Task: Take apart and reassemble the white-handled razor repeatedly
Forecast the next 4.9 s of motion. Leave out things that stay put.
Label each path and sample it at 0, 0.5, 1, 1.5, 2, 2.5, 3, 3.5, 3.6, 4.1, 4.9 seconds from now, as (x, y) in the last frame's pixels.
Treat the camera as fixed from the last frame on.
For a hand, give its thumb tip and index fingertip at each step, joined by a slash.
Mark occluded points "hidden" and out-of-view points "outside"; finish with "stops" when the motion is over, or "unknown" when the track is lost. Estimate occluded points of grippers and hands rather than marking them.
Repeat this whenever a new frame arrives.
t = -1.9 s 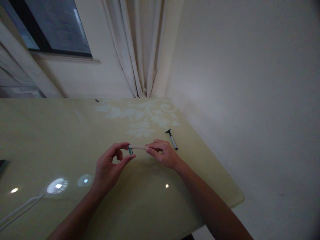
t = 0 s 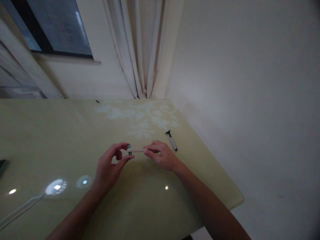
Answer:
white toothbrush: (143, 151) (144, 149) (144, 149) (145, 148) (146, 148) (146, 148) (175, 126) (180, 135) (180, 135) (180, 139) (186, 142)
razor blade cartridge: (130, 150) (131, 152) (131, 152) (130, 150) (130, 150) (130, 151) (147, 152) (159, 138) (160, 139) (161, 140) (163, 140)
left hand: (132, 153)/(128, 145) (133, 153)/(129, 145) (133, 154)/(130, 146) (132, 153)/(129, 145) (132, 153)/(128, 146) (133, 153)/(129, 146) (147, 154)/(142, 148) (160, 140)/(156, 136) (160, 141)/(155, 136) (160, 142)/(158, 138) (148, 167)/(147, 168)
right hand: (145, 151)/(142, 150) (145, 149)/(142, 148) (146, 148)/(143, 147) (146, 151)/(143, 150) (147, 151)/(143, 150) (145, 150)/(143, 149) (173, 128)/(170, 128) (179, 137)/(178, 137) (178, 138)/(177, 137) (179, 139)/(178, 138) (137, 161)/(140, 156)

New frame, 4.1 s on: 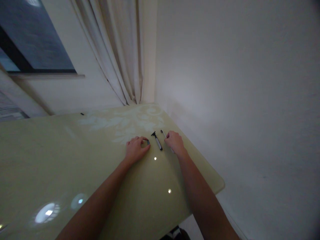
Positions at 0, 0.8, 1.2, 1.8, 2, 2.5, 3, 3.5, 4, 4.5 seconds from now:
left hand: (149, 145)/(147, 141) (137, 171)/(136, 172) (135, 172)/(130, 177) (136, 166)/(138, 171) (137, 165)/(138, 170) (136, 159)/(123, 167) (138, 157)/(125, 164) (150, 144)/(146, 136) (147, 147)/(146, 143) (147, 146)/(146, 142)
right hand: (167, 140)/(167, 138) (124, 167)/(128, 162) (128, 170)/(134, 168) (129, 163)/(137, 162) (129, 162)/(137, 160) (135, 145)/(142, 148) (167, 123)/(165, 129) (157, 132)/(159, 135) (157, 137)/(159, 138) (157, 137)/(160, 138)

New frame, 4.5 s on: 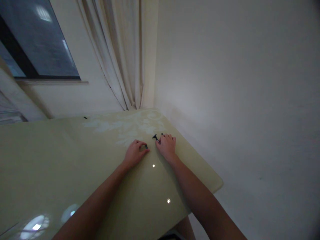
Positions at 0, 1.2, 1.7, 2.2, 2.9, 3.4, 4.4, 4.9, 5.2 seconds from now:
white toothbrush: (162, 135) (162, 135) (160, 136) (125, 147) (121, 153) (121, 154) (120, 154) (119, 157) (117, 156)
white and black razor handle: (158, 141) (112, 152) (110, 158) (106, 156) (105, 160) (106, 160) (125, 155) (136, 153) (136, 154)
razor blade cartridge: (146, 147) (93, 158) (93, 160) (92, 160) stops
razor blade cartridge: (154, 136) (108, 147) (107, 148) (103, 148) (102, 149) (102, 148) (126, 140) (130, 138) (129, 141)
left hand: (148, 149)/(147, 145) (95, 160)/(96, 156) (94, 160)/(95, 156) (107, 157)/(105, 159) (111, 165)/(104, 171) (111, 164)/(104, 171) (123, 163)/(119, 169) (122, 163)/(116, 172) (121, 165)/(116, 173)
right hand: (157, 140)/(160, 141) (110, 153)/(115, 153) (162, 139)/(162, 138) (129, 151)/(127, 147) (120, 157)/(120, 151) (120, 159)/(120, 153) (128, 152)/(125, 158) (134, 147)/(132, 151) (133, 152)/(132, 153)

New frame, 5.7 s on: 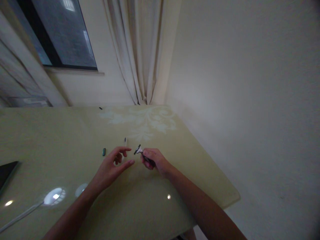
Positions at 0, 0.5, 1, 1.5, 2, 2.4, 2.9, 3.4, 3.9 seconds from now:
white and black razor handle: (146, 158) (141, 164) (160, 141) (167, 139) (162, 142) (153, 146) (148, 154) (148, 154) (151, 152)
razor blade cartridge: (104, 152) (104, 152) (104, 152) (104, 152) (104, 151) (120, 146) (139, 160) (139, 159) (140, 156)
razor blade cartridge: (137, 149) (132, 162) (148, 146) (158, 143) stops
left hand: (132, 159)/(130, 151) (134, 167)/(135, 155) (148, 149)/(147, 142) (146, 149)/(145, 144) (104, 152)/(104, 148) (121, 149)/(119, 143) (141, 163)/(140, 152) (141, 163)/(141, 152) (142, 164)/(140, 149)
right hand: (143, 150)/(142, 161) (138, 162)/(141, 171) (159, 133)/(155, 141) (167, 129)/(162, 136) (161, 134)/(157, 141) (149, 143)/(146, 149) (139, 157)/(138, 159) (140, 158)/(138, 159) (141, 156)/(139, 155)

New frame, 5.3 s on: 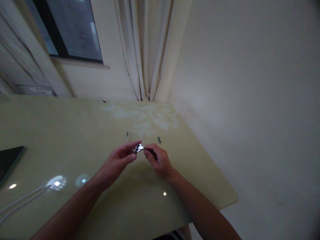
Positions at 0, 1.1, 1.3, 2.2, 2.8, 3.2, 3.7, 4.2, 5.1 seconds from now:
white toothbrush: (128, 139) (128, 139) (128, 139) (128, 139) (127, 145) (128, 146) (159, 135) (172, 135) (149, 147)
white and black razor handle: (149, 152) (148, 154) (148, 154) (149, 153) (170, 136) (170, 140) stops
razor blade cartridge: (137, 149) (137, 151) (137, 151) (137, 151) (165, 130) (164, 133) stops
razor blade cartridge: (159, 140) (159, 140) (159, 140) (159, 140) (159, 140) (159, 140) (157, 140) (156, 139) (138, 153)
left hand: (137, 155)/(140, 142) (139, 157)/(140, 144) (139, 157)/(140, 145) (139, 156)/(139, 145) (127, 146)/(122, 151) (128, 150)/(121, 158) (154, 144)/(150, 151) (156, 142)/(155, 137) (139, 157)/(137, 150)
right hand: (145, 153)/(142, 151) (144, 154)/(138, 153) (144, 154)/(138, 154) (143, 154)/(140, 154) (166, 134)/(168, 135) (166, 137)/(165, 140) (156, 134)/(154, 141) (170, 128)/(165, 133) (140, 154)/(140, 158)

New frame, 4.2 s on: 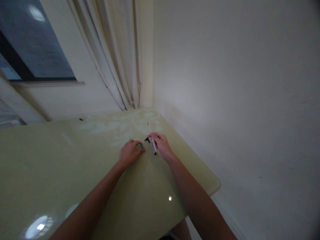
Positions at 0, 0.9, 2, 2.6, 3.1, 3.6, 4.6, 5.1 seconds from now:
white toothbrush: (152, 139) (130, 157) (132, 161) (126, 162) (128, 161) (128, 162) (127, 166) (127, 169)
razor blade cartridge: (142, 146) (120, 166) (126, 173) (113, 161) (115, 164) stops
left hand: (143, 148)/(141, 144) (122, 170)/(118, 162) (128, 176)/(131, 163) (117, 164)/(113, 156) (118, 167)/(116, 157) stops
right hand: (151, 132)/(149, 137) (123, 166)/(125, 170) (125, 170)/(127, 170) (126, 162)/(123, 168) (128, 162)/(126, 170) (128, 162)/(125, 168) (127, 165)/(126, 171) (127, 165)/(127, 172)

